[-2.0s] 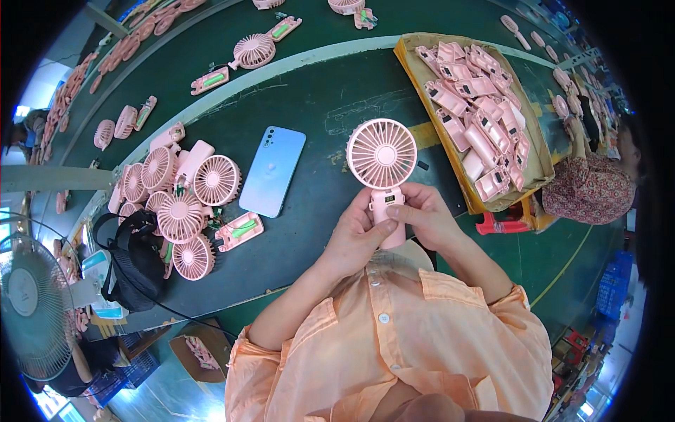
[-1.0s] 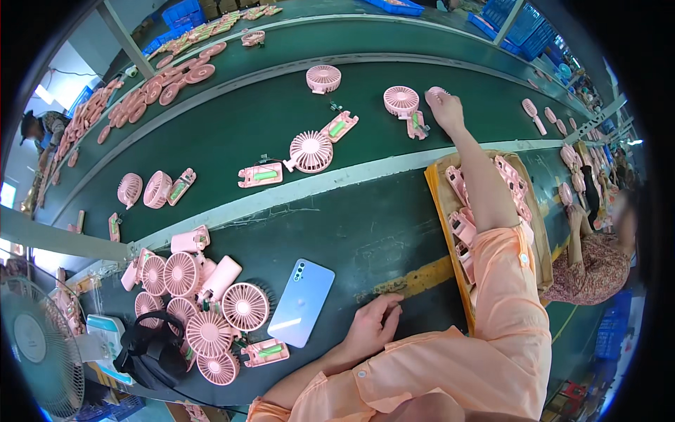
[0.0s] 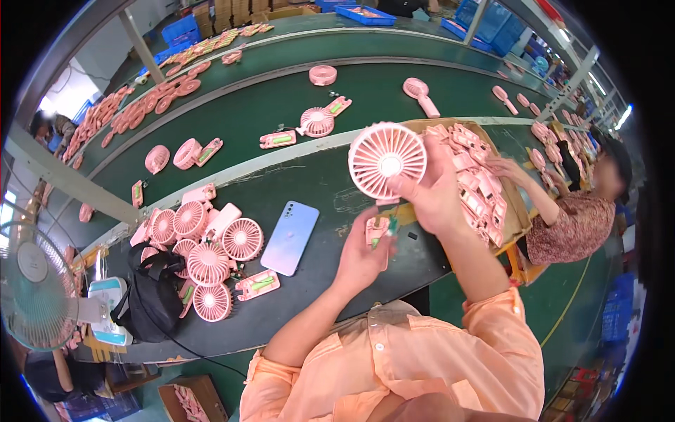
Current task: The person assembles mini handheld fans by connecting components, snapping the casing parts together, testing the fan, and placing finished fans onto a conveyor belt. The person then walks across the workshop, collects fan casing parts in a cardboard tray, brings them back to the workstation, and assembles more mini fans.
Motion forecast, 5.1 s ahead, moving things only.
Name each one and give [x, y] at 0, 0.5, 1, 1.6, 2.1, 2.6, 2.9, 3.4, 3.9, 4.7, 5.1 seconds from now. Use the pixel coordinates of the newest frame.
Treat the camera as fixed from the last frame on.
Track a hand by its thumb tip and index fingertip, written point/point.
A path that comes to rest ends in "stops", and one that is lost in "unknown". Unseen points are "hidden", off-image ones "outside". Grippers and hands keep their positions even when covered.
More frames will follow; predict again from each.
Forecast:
pink fan with battery handle: [386, 174] [424, 207] [399, 252] [369, 253] [366, 258] stops
left hand: [391, 240]/[374, 213] [368, 257]/[377, 261] [390, 278]/[394, 267] [365, 269]/[373, 267] [367, 285]/[373, 272] [367, 281]/[373, 271] [367, 282]/[374, 272] [367, 286]/[375, 277] [366, 286]/[373, 282] [364, 280]/[373, 279] [366, 278]/[374, 278]
right hand: [393, 173]/[404, 136] [437, 203]/[416, 187] [399, 249]/[401, 223] [395, 282]/[397, 275] [378, 282]/[383, 283] [382, 279]/[388, 283] [381, 280]/[386, 284] [382, 282]/[382, 285] [377, 286]/[381, 289] [383, 280]/[384, 279] [384, 283]/[383, 281]

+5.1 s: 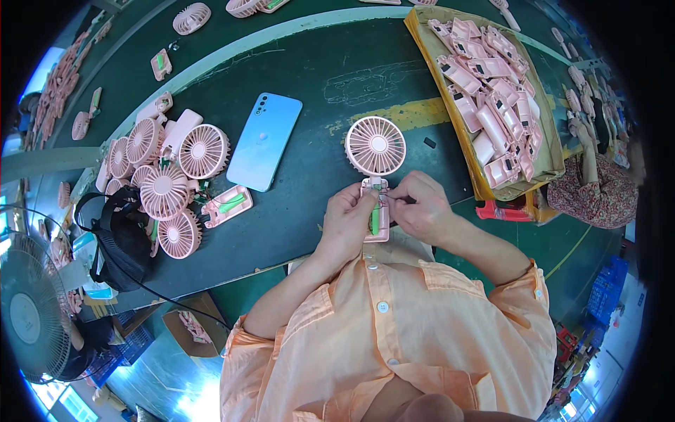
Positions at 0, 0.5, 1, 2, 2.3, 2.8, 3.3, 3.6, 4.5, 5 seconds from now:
pink fan with battery handle: [376, 166] [369, 169] [370, 164] [373, 166] [369, 167] [358, 164] [365, 162] stops
pink handle cover: hidden hidden hidden hidden hidden [486, 144] [410, 182] [403, 189] [400, 175] [405, 180]
right hand: [397, 201]/[397, 200] [400, 227]/[400, 213] [510, 121]/[508, 124] [435, 144]/[436, 146] [478, 131]/[478, 135] [487, 141]/[485, 143] [413, 206]/[423, 204] [401, 209]/[410, 206] [390, 219]/[391, 218] [407, 203]/[415, 198]

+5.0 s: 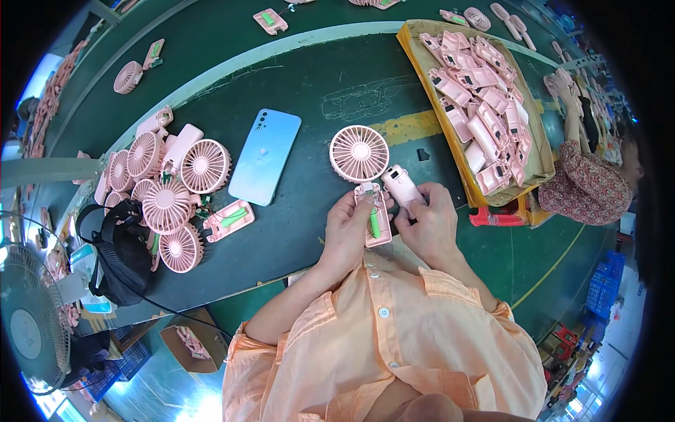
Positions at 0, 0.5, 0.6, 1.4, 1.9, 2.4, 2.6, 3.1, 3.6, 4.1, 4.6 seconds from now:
pink fan with battery handle: [363, 174] [365, 173] [367, 173] [376, 175] [396, 143] [340, 21] outside [305, 4] stops
pink fan with battery handle: [271, 20] [271, 20] [271, 20] [271, 20] [271, 20] [271, 20] [271, 20] outside outside [383, 161] [452, 138]
pink handle cover: [404, 191] [392, 211] [384, 214] [380, 217] [402, 187] [359, 48] [305, 7] [319, 17] stops
left hand: [368, 195]/[381, 192] [374, 209]/[383, 195] [376, 209]/[384, 196] [385, 211]/[387, 191] [408, 191]/[403, 149] [378, 146]/[367, 117] [382, 149]/[379, 125] [387, 145]/[387, 132] [360, 116]/[387, 129] [424, 240]/[429, 234] [400, 215]/[403, 223]
right hand: [406, 213]/[413, 209] [389, 230]/[402, 225] [380, 234]/[392, 227] [393, 219]/[399, 207] [402, 178]/[393, 161] [338, 37]/[338, 26] [290, 9]/[293, 0] [352, 6]/outside [416, 46]/[405, 36] [372, 177]/[384, 143] [454, 119]/[444, 101]

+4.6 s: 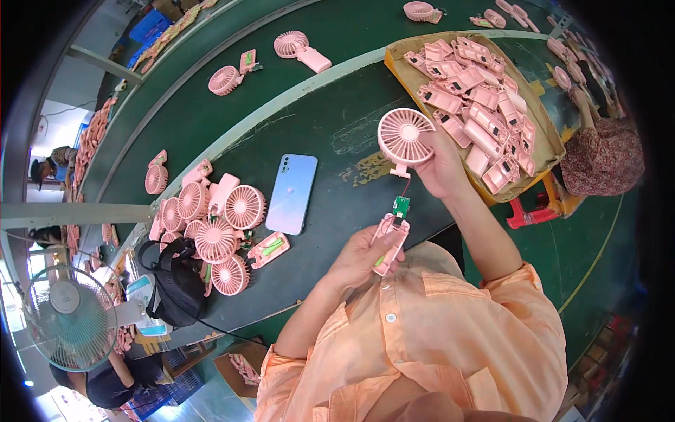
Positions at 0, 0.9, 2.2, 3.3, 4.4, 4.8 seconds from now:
pink fan with battery handle: [404, 156] [415, 199] [382, 204] stops
left hand: [394, 229]/[402, 236] [407, 227]/[413, 223] [387, 228]/[395, 224] [382, 239]/[394, 223] [386, 233]/[393, 229] [386, 235]/[393, 229]
right hand: [420, 133]/[409, 119] [415, 184]/[414, 159] [402, 228]/[406, 232] [400, 228]/[405, 232] stops

